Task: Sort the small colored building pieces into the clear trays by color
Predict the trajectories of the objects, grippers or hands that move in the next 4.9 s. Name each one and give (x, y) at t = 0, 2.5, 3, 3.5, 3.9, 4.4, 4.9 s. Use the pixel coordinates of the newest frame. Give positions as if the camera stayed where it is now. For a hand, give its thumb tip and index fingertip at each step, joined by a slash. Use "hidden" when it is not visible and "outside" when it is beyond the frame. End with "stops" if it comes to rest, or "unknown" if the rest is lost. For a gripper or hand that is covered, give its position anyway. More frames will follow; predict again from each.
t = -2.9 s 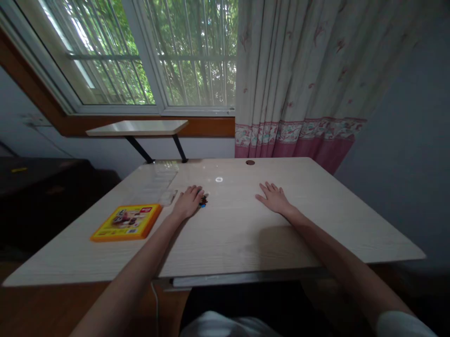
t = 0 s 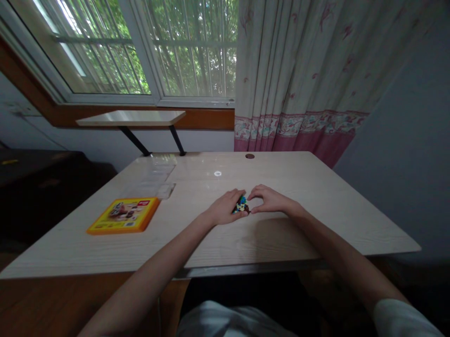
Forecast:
yellow-orange hinged box: (124, 215) (149, 200) (206, 179) (208, 181) (206, 181) (209, 178) (210, 177)
left hand: (248, 215)/(247, 194) (133, 200)/(134, 193) unknown
right hand: (252, 213)/(248, 202) (249, 195)/(244, 190) (218, 192)/(220, 166) (225, 192)/(221, 172) (225, 187)/(221, 174) (223, 157)/(223, 166) (229, 170)/(228, 172)

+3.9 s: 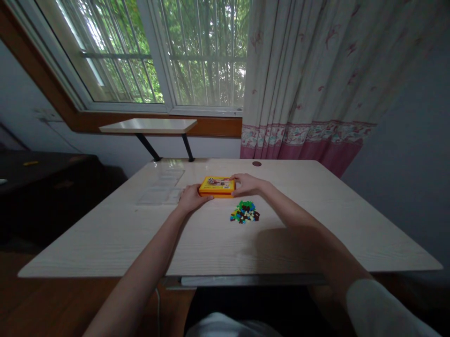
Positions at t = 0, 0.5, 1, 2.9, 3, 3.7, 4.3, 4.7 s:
clear hinged plastic tray: (150, 198) (150, 198) (150, 198) (187, 176) (208, 177) (237, 185) stops
left hand: (213, 196)/(204, 187) (214, 197)/(206, 189) (214, 198)/(206, 189) (176, 173)/(165, 168) (205, 174)/(197, 167) (233, 184)/(225, 175) (242, 192)/(230, 179) (243, 192)/(230, 178)
right hand: (233, 194)/(229, 180) (232, 164)/(231, 172) (236, 177)/(236, 178) (245, 184)/(242, 173) (241, 190)/(242, 167) (243, 193)/(240, 179) (244, 196)/(237, 183) (243, 195)/(237, 184)

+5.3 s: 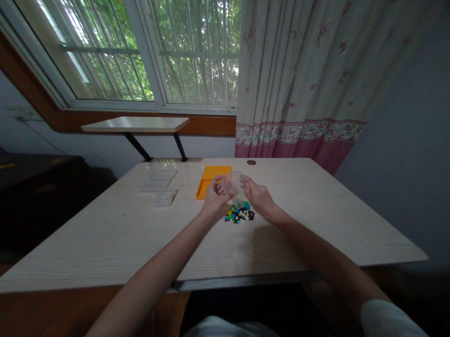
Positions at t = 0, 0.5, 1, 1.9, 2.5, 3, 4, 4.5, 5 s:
clear hinged plastic tray: (233, 186) (241, 192) (241, 188) (248, 186) (239, 186) (235, 184) stops
clear hinged plastic tray: (153, 186) (153, 186) (153, 186) (153, 186) (153, 186) (153, 186) (153, 186) (154, 179) (155, 172)
left hand: (235, 192)/(225, 178) (230, 193)/(233, 178) (234, 192)/(227, 179) (231, 200)/(232, 187) (226, 196)/(228, 192) (223, 195)/(224, 191) (224, 196)/(224, 186) unknown
right hand: (244, 188)/(237, 178) (254, 176)/(248, 175) (256, 176)/(250, 172) (257, 195)/(258, 173) (247, 197)/(250, 174) (243, 196)/(247, 174) (244, 197)/(248, 176) (246, 190)/(249, 176) (249, 184)/(250, 174)

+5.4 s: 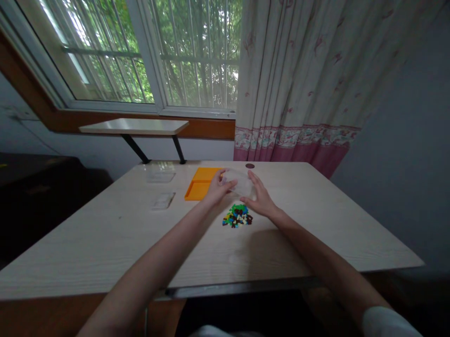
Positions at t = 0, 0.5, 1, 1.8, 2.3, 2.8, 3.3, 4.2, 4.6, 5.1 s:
clear hinged plastic tray: (238, 183) (238, 186) (234, 187) (235, 187) (239, 187) (249, 194) (246, 189) (267, 187) (260, 190) (260, 190)
left hand: (238, 180)/(230, 170) (236, 190)/(225, 176) (241, 195)/(231, 178) (240, 195)/(231, 177) (239, 194)/(232, 176) (231, 191)/(239, 180) (233, 191)/(229, 178) (223, 201)/(225, 195) (223, 199)/(225, 200) (223, 199)/(225, 200)
right hand: (242, 199)/(249, 172) (242, 196)/(239, 182) (241, 200)/(235, 189) (241, 198)/(236, 188) (248, 191)/(242, 183) (259, 180)/(253, 179) (262, 181)/(254, 176) (273, 194)/(277, 170) (267, 199)/(269, 175) (266, 200)/(268, 175)

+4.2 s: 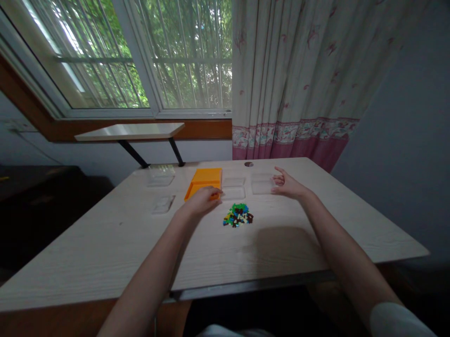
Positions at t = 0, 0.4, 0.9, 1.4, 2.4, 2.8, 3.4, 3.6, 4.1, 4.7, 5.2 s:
clear hinged plastic tray: (264, 184) (256, 187) stops
clear hinged plastic tray: (161, 179) (161, 179) (161, 179) (161, 179) (158, 180) (155, 178) (252, 189) (244, 192) stops
left hand: (221, 201)/(223, 195) (222, 199)/(224, 200) (222, 199)/(223, 200) (222, 199)/(223, 201) (155, 189)/(153, 180) (154, 182)/(142, 179) (247, 198)/(241, 183) (248, 195)/(237, 177) (248, 197)/(237, 175) (240, 198)/(236, 174) (235, 197)/(231, 179)
right hand: (272, 191)/(275, 167) (267, 197)/(268, 172) (266, 197)/(267, 172) (265, 197)/(266, 173) (265, 185)/(266, 173) (269, 179)/(267, 173) (263, 188)/(258, 177) (254, 197)/(245, 190) (250, 202)/(243, 186) (258, 187)/(253, 177) (267, 177)/(258, 171)

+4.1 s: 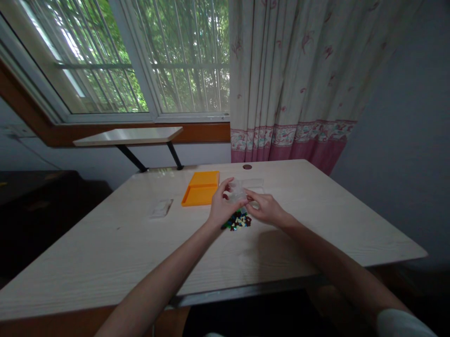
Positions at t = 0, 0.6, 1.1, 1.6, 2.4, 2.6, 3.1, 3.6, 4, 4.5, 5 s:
clear hinged plastic tray: (253, 184) (253, 184) (253, 184) (253, 184) (253, 184) (253, 184) (253, 184) (253, 184) (246, 192) stops
clear hinged plastic tray: (238, 196) (240, 195) (239, 196) (241, 189) (274, 190) (273, 191) stops
left hand: (245, 201)/(234, 179) (237, 202)/(233, 178) (231, 201)/(228, 183) (236, 204)/(226, 185) (216, 203)/(217, 199) (216, 202)/(218, 200) (217, 203)/(217, 203) (215, 203)/(217, 203) (211, 203)/(213, 204) (191, 196)/(188, 188) (158, 215)/(154, 205)
right hand: (247, 206)/(240, 190) (255, 191)/(249, 181) (263, 180)/(255, 175) (253, 204)/(257, 171) (286, 196)/(291, 173) (285, 197)/(289, 174) (284, 198)/(287, 174) (283, 197)/(287, 174) (279, 197)/(283, 175) (279, 198)/(283, 176) (283, 190)/(288, 172)

